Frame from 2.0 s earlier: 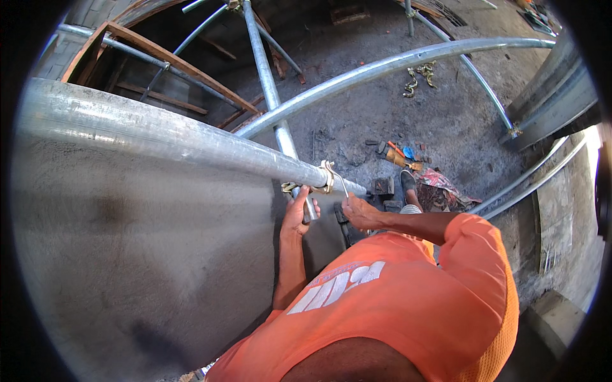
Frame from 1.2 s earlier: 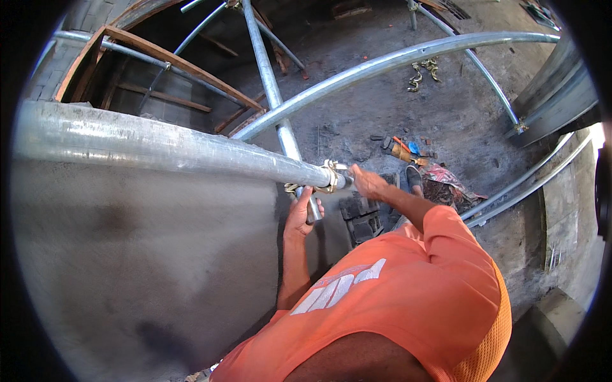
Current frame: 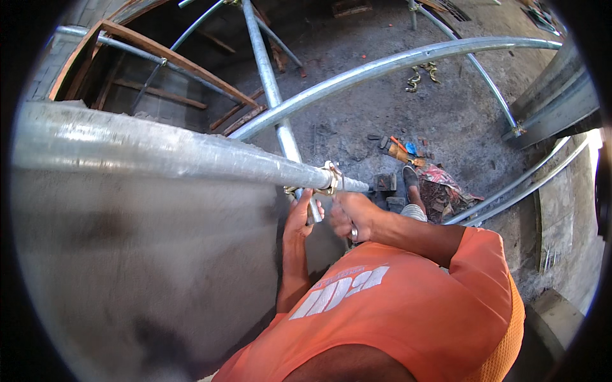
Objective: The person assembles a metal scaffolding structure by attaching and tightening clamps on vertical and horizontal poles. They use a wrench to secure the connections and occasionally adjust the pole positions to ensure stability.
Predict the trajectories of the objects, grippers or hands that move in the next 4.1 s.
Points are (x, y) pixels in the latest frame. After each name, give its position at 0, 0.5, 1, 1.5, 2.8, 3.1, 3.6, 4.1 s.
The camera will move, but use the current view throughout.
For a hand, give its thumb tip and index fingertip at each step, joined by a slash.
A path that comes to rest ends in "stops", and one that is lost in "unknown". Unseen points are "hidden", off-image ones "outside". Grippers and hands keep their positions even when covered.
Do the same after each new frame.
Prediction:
right hand: (334, 203)/(334, 206) (353, 196)/(353, 191) (348, 208)/(348, 207) (342, 211)/(342, 217) (333, 208)/(336, 213) (353, 205)/(355, 204) (352, 203)/(355, 194) (335, 207)/(338, 212)

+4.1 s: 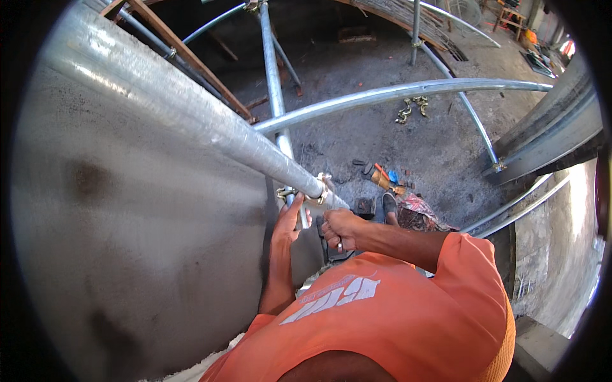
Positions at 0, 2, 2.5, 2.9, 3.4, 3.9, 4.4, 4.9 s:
silver ring wrench: (333, 205) (341, 188) (349, 197) (343, 199) (347, 184) (346, 182) (345, 184) (351, 188)
galvanized scaffold cross pipe: (276, 100) (269, 69) (279, 100) stops
left hand: (299, 195)/(303, 200) (304, 195)/(309, 201) (309, 191)/(315, 195) (308, 190)/(314, 194) (307, 193)/(314, 199) (308, 192)/(304, 196) (332, 203)/(308, 172) (335, 200)/(313, 174)
right hand: (322, 217)/(325, 222) (343, 206)/(342, 198) (344, 217)/(345, 217) (339, 217)/(343, 224) (348, 199)/(348, 193) (343, 196)/(344, 196) (346, 190)/(347, 199) (351, 193)/(354, 213)

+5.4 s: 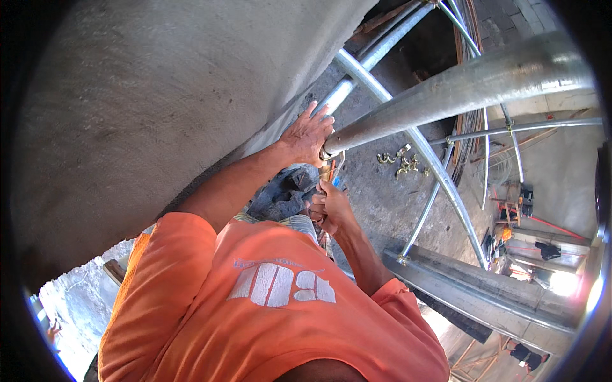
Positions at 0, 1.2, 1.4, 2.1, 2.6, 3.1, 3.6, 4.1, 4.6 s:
silver ring wrench: (336, 174) (327, 163) (328, 164) (334, 172) (319, 156) (320, 161) (328, 169) (317, 164) (313, 155)
left hand: (322, 162)/(329, 131) (319, 162)/(334, 137) (319, 162)/(333, 139) (319, 167)/(336, 138) (319, 161)/(323, 140) (330, 155)/(327, 142) (327, 161)/(329, 142) (314, 151)/(322, 138) (309, 152)/(313, 132)
right hand: (322, 181)/(319, 190) (325, 163)/(317, 161) (325, 164)/(319, 162) (320, 178)/(311, 193) (304, 170)/(308, 168) (317, 170)/(299, 178) (315, 177)/(302, 187) (303, 178)/(305, 176) (313, 161)/(313, 159)

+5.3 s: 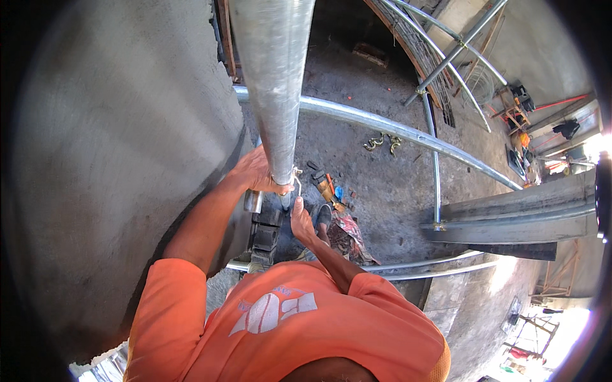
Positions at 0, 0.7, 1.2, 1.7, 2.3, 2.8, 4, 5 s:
silver ring wrench: (299, 189) (301, 199) (297, 187) (302, 193) (302, 199) (301, 191) (306, 200) (304, 190)
right hand: (296, 201)/(292, 212) (292, 221)/(293, 224) (291, 205)/(293, 199) (288, 211)/(294, 208) (294, 217)/(294, 223) (293, 211)/(295, 204) (295, 226)/(301, 223) (294, 217)/(298, 210)

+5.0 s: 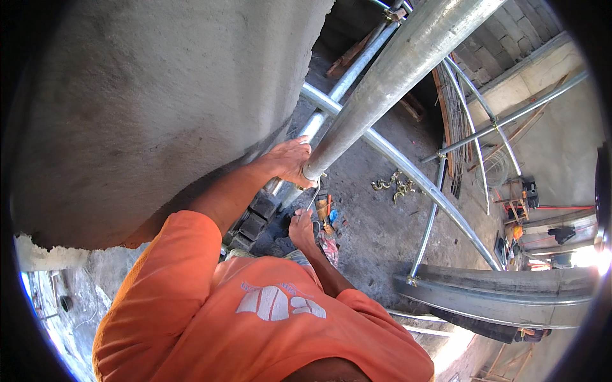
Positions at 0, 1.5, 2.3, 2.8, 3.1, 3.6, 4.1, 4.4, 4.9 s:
silver ring wrench: (314, 197) (313, 194) (313, 185) (354, 169) (395, 94) (308, 54) (334, 113) (305, 83) (431, 103)
long galvanized scaffold pole: (365, 107) (365, 107) (365, 107) (365, 107) hidden hidden hidden (346, 36) (354, 121)
galvanized scaffold cross pipe: (339, 92) (339, 92) (339, 92) (339, 92) (384, 64) (365, 79) (360, 82) (351, 89) (314, 124)
left hand: (308, 187)/(313, 172) (307, 188)/(311, 170) (309, 183)/(310, 156) (311, 179)/(313, 162) (302, 180)/(302, 163) (292, 171)/(287, 158) (288, 175)/(281, 172) (267, 165)/(274, 175) (272, 158)/(291, 168)
right hand: (295, 216)/(300, 212) (297, 207)/(303, 200) (292, 210)/(292, 207) (336, 173)/(334, 167) (377, 103)/(382, 92) (319, 69)/(350, 71) (340, 88)/(366, 70) (326, 79)/(366, 63) (362, 75)/(384, 66)

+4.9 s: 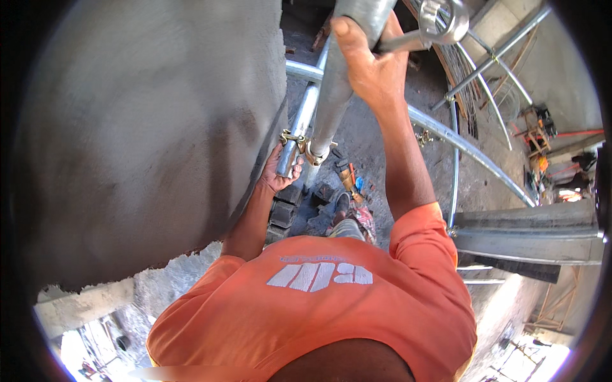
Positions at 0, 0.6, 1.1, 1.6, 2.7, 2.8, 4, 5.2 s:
silver ring wrench: (411, 40) (376, 67) (370, 66) (391, 75) (383, 167) (386, 158) (312, 179) (304, 142)
long galvanized scaffold pole: (339, 81) (337, 98) (337, 86) (331, 100) (357, 48) stops
galvanized scaffold cross pipe: (310, 98) (313, 94) (324, 65) (314, 86) (321, 55) stops
left hand: (280, 142)/(300, 147) (281, 139)/(302, 147) (281, 139)/(301, 145) (281, 140)/(301, 151) (283, 139)/(306, 146) (285, 139)/(305, 146) (295, 169)/(283, 159) (296, 148)/(312, 146)
right hand: (329, 33)/(350, 18) (323, 63)/(340, 57) (325, 55)/(337, 56) (333, 54)/(340, 59) (367, 158)/(356, 165) (368, 153)/(359, 161) (323, 195)/(317, 195) (300, 125)/(303, 106)

